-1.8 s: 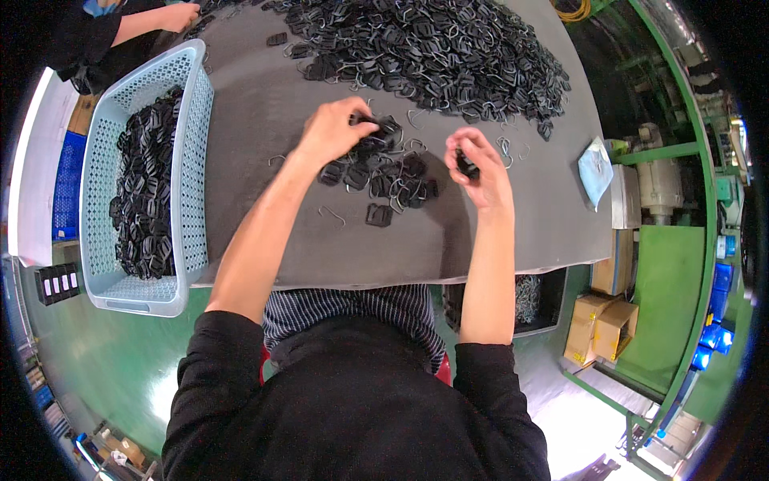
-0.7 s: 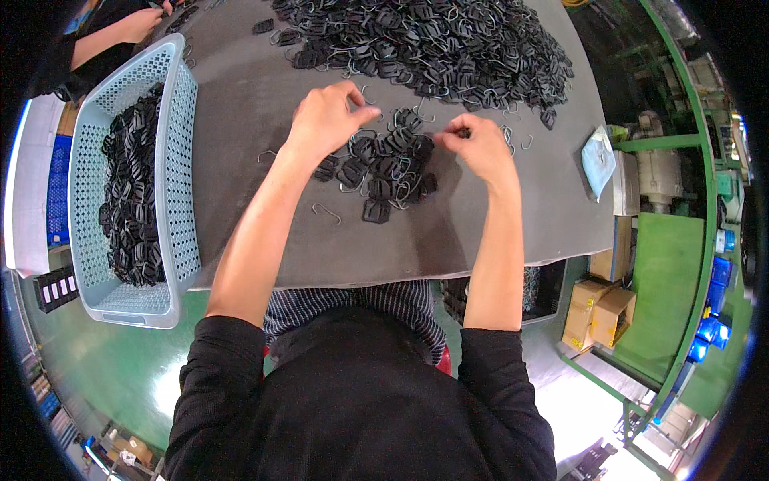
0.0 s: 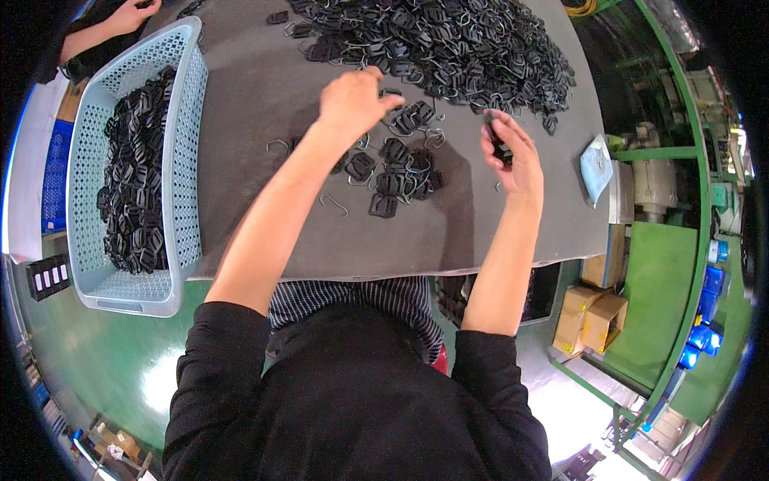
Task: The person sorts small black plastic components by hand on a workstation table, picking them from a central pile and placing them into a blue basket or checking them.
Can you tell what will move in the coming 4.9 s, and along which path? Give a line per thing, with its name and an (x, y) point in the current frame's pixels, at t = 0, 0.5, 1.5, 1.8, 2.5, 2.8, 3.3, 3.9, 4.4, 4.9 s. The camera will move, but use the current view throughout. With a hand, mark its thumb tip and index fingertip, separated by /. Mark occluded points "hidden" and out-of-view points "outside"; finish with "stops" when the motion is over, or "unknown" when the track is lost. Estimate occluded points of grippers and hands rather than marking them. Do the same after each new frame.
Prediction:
handful of black plastic buckles: (500, 147) (440, 107) (409, 130) (415, 130) (433, 129) (333, 116) hidden hidden hidden hidden
handful of black plastic buckles: (387, 94) (309, 111) (340, 102) (232, 128) hidden hidden hidden hidden hidden hidden
handful of black plastic buckles: hidden hidden hidden hidden (309, 143) (293, 144) (102, 220) hidden hidden hidden
handful of black plastic buckles: hidden hidden hidden hidden hidden hidden hidden (339, 144) (354, 161) (313, 176)
left hand: (392, 97)/(372, 85) (334, 86)/(335, 87) (355, 106)/(342, 98) (247, 122)/(244, 119) (312, 149)/(299, 128) (303, 151)/(292, 137) (108, 208)/(96, 196) (339, 150)/(327, 141) (363, 169)/(344, 158) (335, 149)/(338, 154)
right hand: (489, 123)/(482, 115) (421, 115)/(430, 105) (405, 140)/(413, 125) (422, 114)/(426, 109) (416, 98)/(410, 97) (333, 127)/(346, 108) (132, 144)/(138, 83) (370, 139)/(370, 111) (349, 116)/(361, 90) (356, 113)/(362, 90)

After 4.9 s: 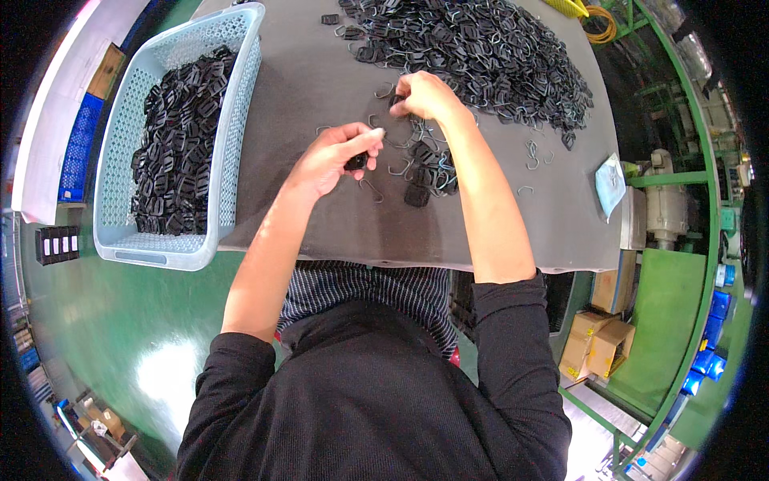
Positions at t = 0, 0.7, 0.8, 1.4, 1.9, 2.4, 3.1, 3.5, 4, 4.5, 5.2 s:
handful of black plastic buckles: (356, 160) (356, 117) (339, 119) (383, 154) (386, 165) (225, 112) hidden hidden hidden hidden hidden
black plastic buckle: (416, 196) (416, 196) (416, 196) (416, 196) (416, 196) (416, 196) (416, 196) (416, 196) (421, 196) (394, 124) hidden
black plastic buckle: hidden hidden (436, 174) (436, 174) (436, 174) (436, 174) (436, 174) (434, 174) (428, 160) (341, 115) hidden
left hand: (379, 137)/(380, 143) (352, 96)/(364, 97) (325, 100)/(341, 99) (386, 159)/(372, 146) (387, 172)/(374, 160) (232, 126)/(220, 123) (344, 154)/(342, 143) (430, 168)/(423, 155) (425, 158)/(418, 147) (328, 106)/(333, 95) (372, 113)/(355, 81)
right hand: (394, 113)/(400, 94) (424, 156)/(442, 154) (430, 137)/(443, 138) (432, 124)/(435, 123) (398, 136)/(408, 116) (415, 120)/(424, 122) (395, 84)/(405, 64) (462, 127)/(468, 120) (423, 202)/(438, 190) (396, 123)/(410, 115) (509, 151)/(529, 139)

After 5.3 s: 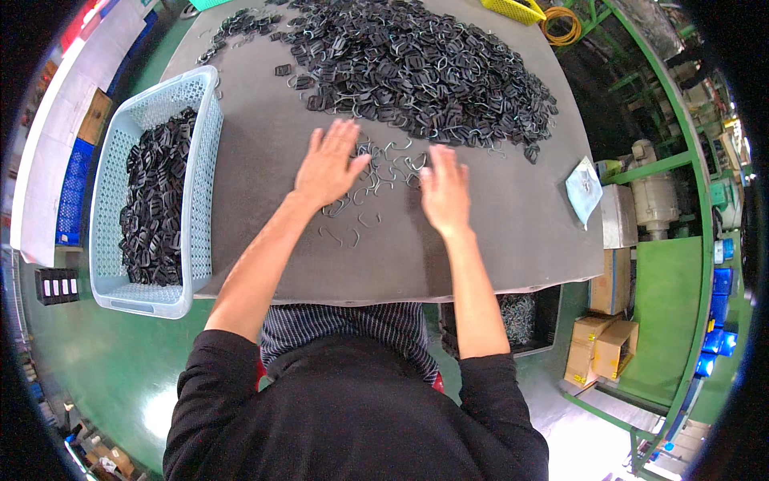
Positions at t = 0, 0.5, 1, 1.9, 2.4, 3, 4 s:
bunch of metal hooks: (382, 171) (373, 206) hidden hidden hidden hidden hidden
batch of black buckles with hooks: hidden hidden hidden (413, 123) (379, 146) (390, 198) (388, 196)
left hand: (360, 157)/(350, 126) (247, 160)/(264, 148) (258, 182)/(273, 173) (346, 96)/(321, 77) (369, 120)/(374, 113) (351, 169)/(347, 151) (279, 146)/(289, 144)
right hand: (430, 170)/(442, 148) (309, 253)/(304, 214) (490, 217)/(497, 197) (479, 131)/(510, 123) (369, 157)/(388, 118) (451, 169)/(466, 146) (364, 121)/(366, 119)

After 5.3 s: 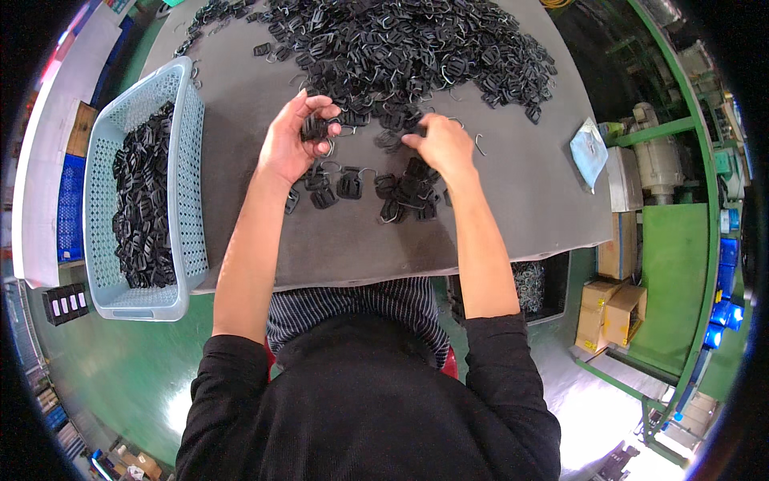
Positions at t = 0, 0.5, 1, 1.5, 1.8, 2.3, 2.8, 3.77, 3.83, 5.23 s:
handful of black plastic buckles: (315, 127) (386, 102) (344, 117) (336, 142) (330, 144) (318, 147) (361, 141) (336, 146) (294, 145) hidden
handful of black plastic buckles: (415, 129) (452, 127) (440, 132) (466, 139) (475, 123) (414, 120) (447, 128) (471, 166) (447, 150) (461, 161)
left hand: (313, 94)/(327, 104) (400, 104)/(391, 97) (369, 103)/(366, 104) (363, 125)/(366, 126) (356, 120)/(355, 110) (337, 120)/(347, 119) (370, 146)/(351, 136) (353, 153)/(338, 147) (307, 143)/(293, 139) (408, 103)/(408, 106)
right hand: (407, 140)/(426, 130) (450, 127)/(453, 120) (430, 113)/(435, 117) (451, 115)/(451, 118) (479, 101)/(466, 109) (409, 127)/(427, 117) (432, 124)/(443, 119) (441, 158)/(438, 146) (415, 141)/(408, 133) (448, 167)/(457, 158)

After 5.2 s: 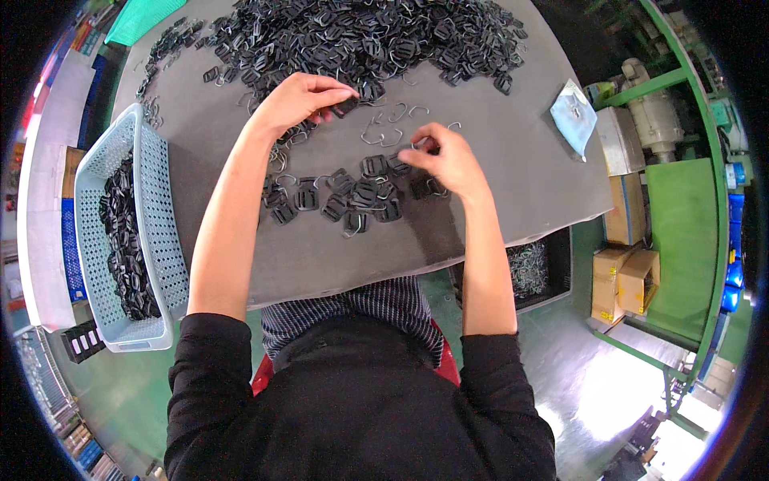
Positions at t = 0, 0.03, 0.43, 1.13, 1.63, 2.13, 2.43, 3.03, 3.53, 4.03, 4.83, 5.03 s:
handful of black plastic buckles: (423, 149) (414, 153) (431, 184) (433, 153) (454, 143) (442, 129) (445, 126) (460, 159) (471, 159) (391, 116) (458, 156) (449, 170)
handful of black plastic buckles: (341, 106) (338, 108) (376, 161) (347, 177) (363, 157) (371, 162) (344, 142) (332, 146) (320, 149) (327, 169) (325, 199) (338, 201)
left hand: (351, 100)/(356, 103) (345, 95)/(351, 100) (381, 166)/(364, 152) (351, 174)/(338, 160) (383, 166)/(375, 155) (387, 166)/(380, 169) (358, 144)/(362, 130) (406, 125)/(399, 129) (326, 110)/(344, 125) (352, 171)/(335, 165) (335, 201)/(312, 187) (341, 213)/(326, 204)
right hand: (409, 158)/(419, 146) (401, 164)/(413, 149) (417, 161)/(420, 157) (423, 149)/(431, 145) (450, 142)/(448, 141) (441, 130)/(451, 126) (442, 130)/(450, 130) (464, 137)/(450, 135) (472, 131)/(463, 116) (380, 130)/(398, 119) (445, 138)/(447, 143) (445, 143)/(435, 144)

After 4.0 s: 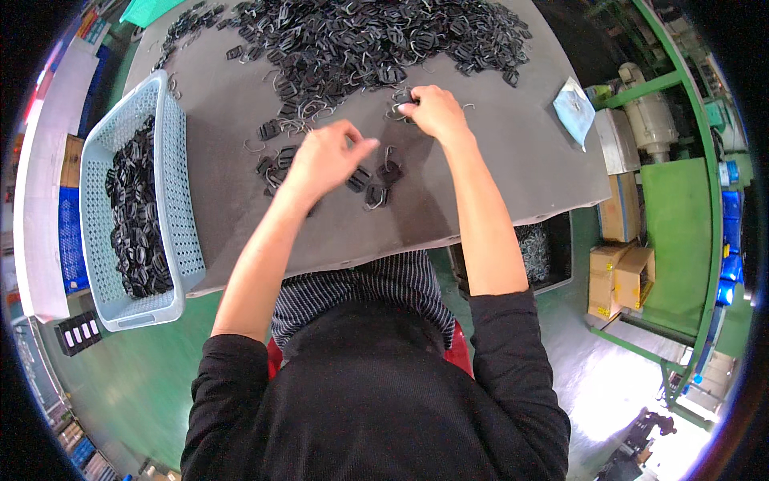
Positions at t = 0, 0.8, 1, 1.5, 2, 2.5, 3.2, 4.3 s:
handful of black plastic buckles: (407, 100) (470, 137) (466, 145) (390, 154) hidden hidden hidden hidden
handful of black plastic buckles: (350, 142) (345, 172) (357, 174) (331, 167) hidden hidden hidden hidden
handful of black plastic buckles: hidden hidden hidden hidden hidden (271, 124) (276, 167) (253, 186)
handful of black plastic buckles: hidden hidden hidden hidden hidden (311, 144) (348, 146) (324, 142)
left hand: (375, 144)/(356, 139) (355, 173)/(332, 160) (360, 186)/(346, 176) (338, 176)/(323, 156) (88, 228)/(81, 224) (276, 131)/(257, 117) (283, 172)/(267, 176) (277, 180)/(263, 173)
right hand: (397, 112)/(413, 103) (460, 119)/(460, 125) (463, 120)/(453, 121) (394, 160)/(389, 144) (106, 231)/(111, 183) (310, 154)/(309, 133) (341, 148)/(353, 128) (307, 146)/(305, 144)

